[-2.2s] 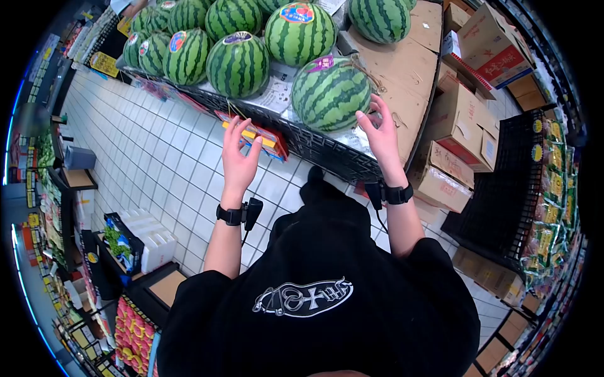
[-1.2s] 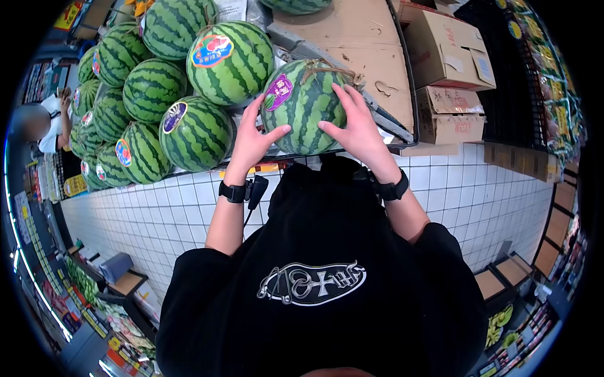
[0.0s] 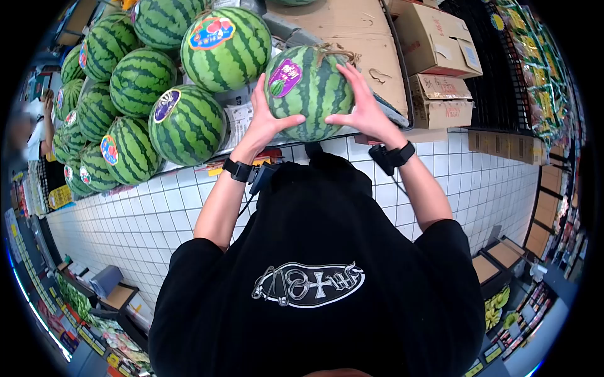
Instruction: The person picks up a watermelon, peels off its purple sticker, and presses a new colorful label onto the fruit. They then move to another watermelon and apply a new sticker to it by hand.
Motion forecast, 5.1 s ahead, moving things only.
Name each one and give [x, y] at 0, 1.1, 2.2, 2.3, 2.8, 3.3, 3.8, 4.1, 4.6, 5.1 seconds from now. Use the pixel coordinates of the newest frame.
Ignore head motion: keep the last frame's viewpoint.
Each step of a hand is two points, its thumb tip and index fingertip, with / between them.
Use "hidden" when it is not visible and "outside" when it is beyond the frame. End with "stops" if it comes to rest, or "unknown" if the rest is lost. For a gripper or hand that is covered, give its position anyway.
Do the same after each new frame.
bright purple sticker: [284, 78] [279, 86] [299, 78] [304, 75] [313, 77] [316, 78] [317, 78] [317, 78] [314, 79] [311, 81]
dried watermelon vine: [337, 53] [329, 52] [334, 50] [337, 50] [345, 56] [349, 59] [349, 62] [344, 57] [327, 42] [350, 36]
left hand: [305, 120]/[262, 75] [276, 111]/[257, 77] [289, 114]/[258, 76] [296, 116]/[260, 75] [296, 120]/[268, 67] [302, 110]/[291, 64] [311, 100]/[303, 67] [309, 99]/[305, 71] stops
right hand: [327, 120]/[338, 64] [323, 114]/[349, 76] [335, 113]/[352, 79] [340, 110]/[352, 77] [340, 113]/[352, 79] [317, 119]/[343, 72] [316, 123]/[343, 77] [332, 84]/[347, 57] [338, 54]/[324, 29] [357, 18]/outside

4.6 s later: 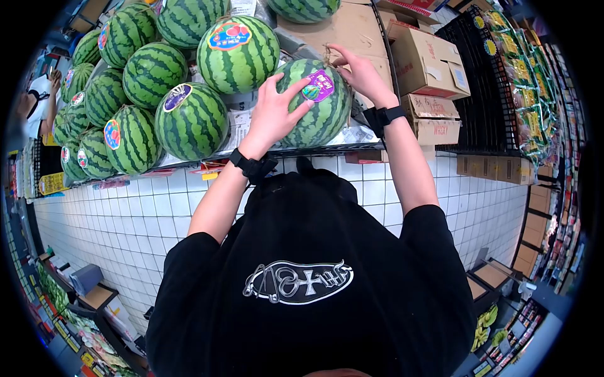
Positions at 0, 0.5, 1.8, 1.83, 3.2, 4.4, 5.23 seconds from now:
dried watermelon vine: [330, 57] [351, 53] [345, 58] [346, 56] [348, 66] stops
left hand: [310, 104]/[307, 81] [309, 104]/[306, 81] [306, 104]/[302, 81] [306, 104]/[301, 81] [298, 109]/[292, 84] [315, 96]/[315, 91] [310, 106]/[311, 99]
right hand: [339, 68]/[329, 45] [359, 38]/[364, 20] [354, 62]/[355, 56] [353, 62]/[354, 55] [318, 117]/[336, 88] [324, 93]/[326, 87] [320, 98]/[312, 92]

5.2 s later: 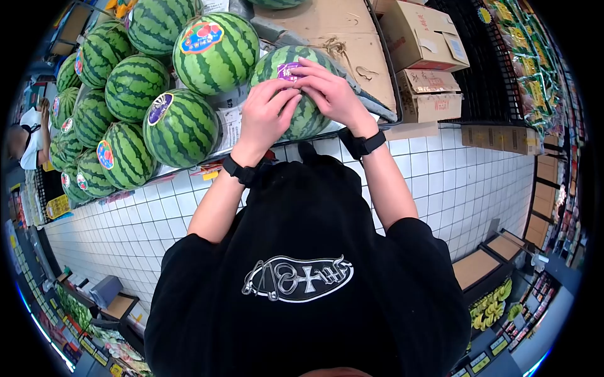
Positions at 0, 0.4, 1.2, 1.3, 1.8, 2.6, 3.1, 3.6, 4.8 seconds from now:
left hand: [295, 98]/[295, 91] [294, 97]/[292, 86] [276, 96]/[276, 83] [274, 102]/[277, 92] [247, 124]/[247, 115] [241, 98]/[235, 81] [159, 134]/[152, 126] [152, 140]/[145, 128] [155, 104]/[157, 96]
right hand: [305, 88]/[295, 83] [305, 101]/[302, 87] [308, 88]/[306, 78] [307, 93]/[305, 86] [308, 116]/[302, 107] [278, 94]/[270, 78] [220, 118]/[207, 106] [177, 152]/[164, 128] [170, 157]/[176, 105]

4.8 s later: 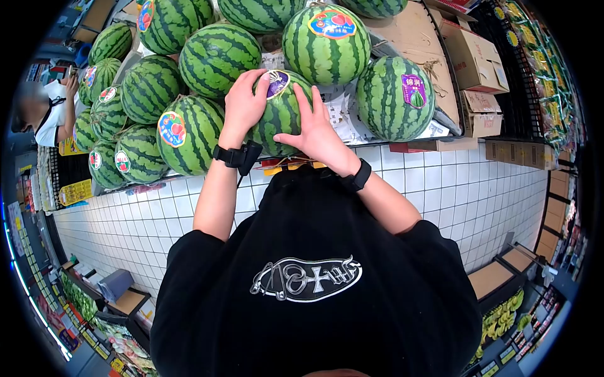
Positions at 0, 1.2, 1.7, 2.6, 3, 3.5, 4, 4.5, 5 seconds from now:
oval navy sticker: [275, 84] [274, 83] [275, 84] [256, 104] [237, 92] [263, 88] [267, 106] stops
left hand: [267, 78]/[264, 71] [269, 71]/[264, 72] [268, 71]/[266, 72] [246, 93]/[245, 90] [217, 99]/[229, 89] [230, 108]/[239, 98] [251, 108]/[250, 112] [255, 107]/[251, 113] [255, 112]/[247, 121]

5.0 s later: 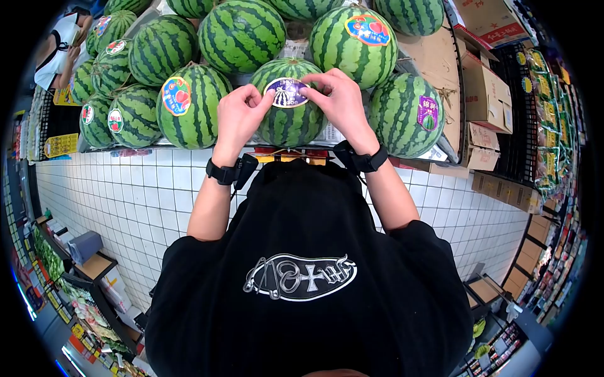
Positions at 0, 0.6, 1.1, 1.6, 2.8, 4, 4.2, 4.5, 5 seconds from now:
left hand: [269, 97]/[259, 104] [286, 104]/[284, 81] [272, 101]/[270, 90] [273, 107]/[278, 97] [269, 114]/[265, 86] [265, 117]/[247, 84] [270, 121]/[249, 84] [269, 120]/[250, 82] [271, 87]/[265, 65]
right hand: [306, 91]/[307, 83] [299, 103]/[294, 84] [319, 102]/[317, 90] [309, 111]/[302, 102] [296, 116]/[298, 96] [299, 131]/[329, 89] [299, 131]/[328, 87] [300, 131]/[327, 85] [328, 103]/[336, 81]

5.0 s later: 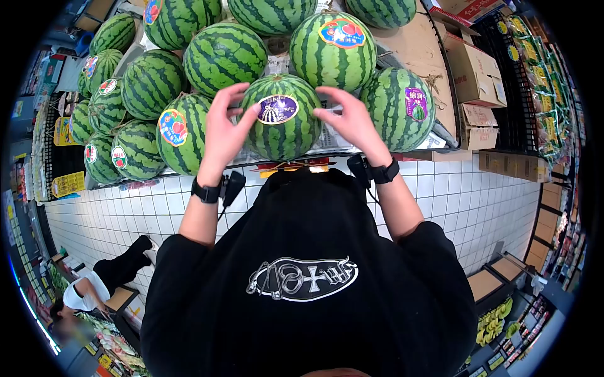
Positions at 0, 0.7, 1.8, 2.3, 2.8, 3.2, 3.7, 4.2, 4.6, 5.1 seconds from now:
colorful blue and orange sticker: [342, 34] [345, 34] [346, 18] [342, 34] [337, 35] [337, 36] [335, 34] [336, 35] [343, 34] [345, 34]
left hand: [258, 107]/[249, 87] [342, 37]/[333, 13] [342, 17]/[342, 14] [325, 34]/[317, 44] [322, 34]/[312, 47] [322, 35]/[309, 48] [332, 43]/[338, 22] [318, 39]/[322, 22] [326, 37]/[337, 25] [339, 60]/[343, 27]
right hand: [316, 112]/[320, 90] [335, 55]/[364, 26] [354, 31]/[363, 17] [359, 32]/[365, 26] [357, 31]/[360, 26] [360, 33]/[360, 31] [338, 38]/[341, 29] [350, 36]/[349, 25] [361, 40]/[360, 30] [337, 52]/[352, 26]

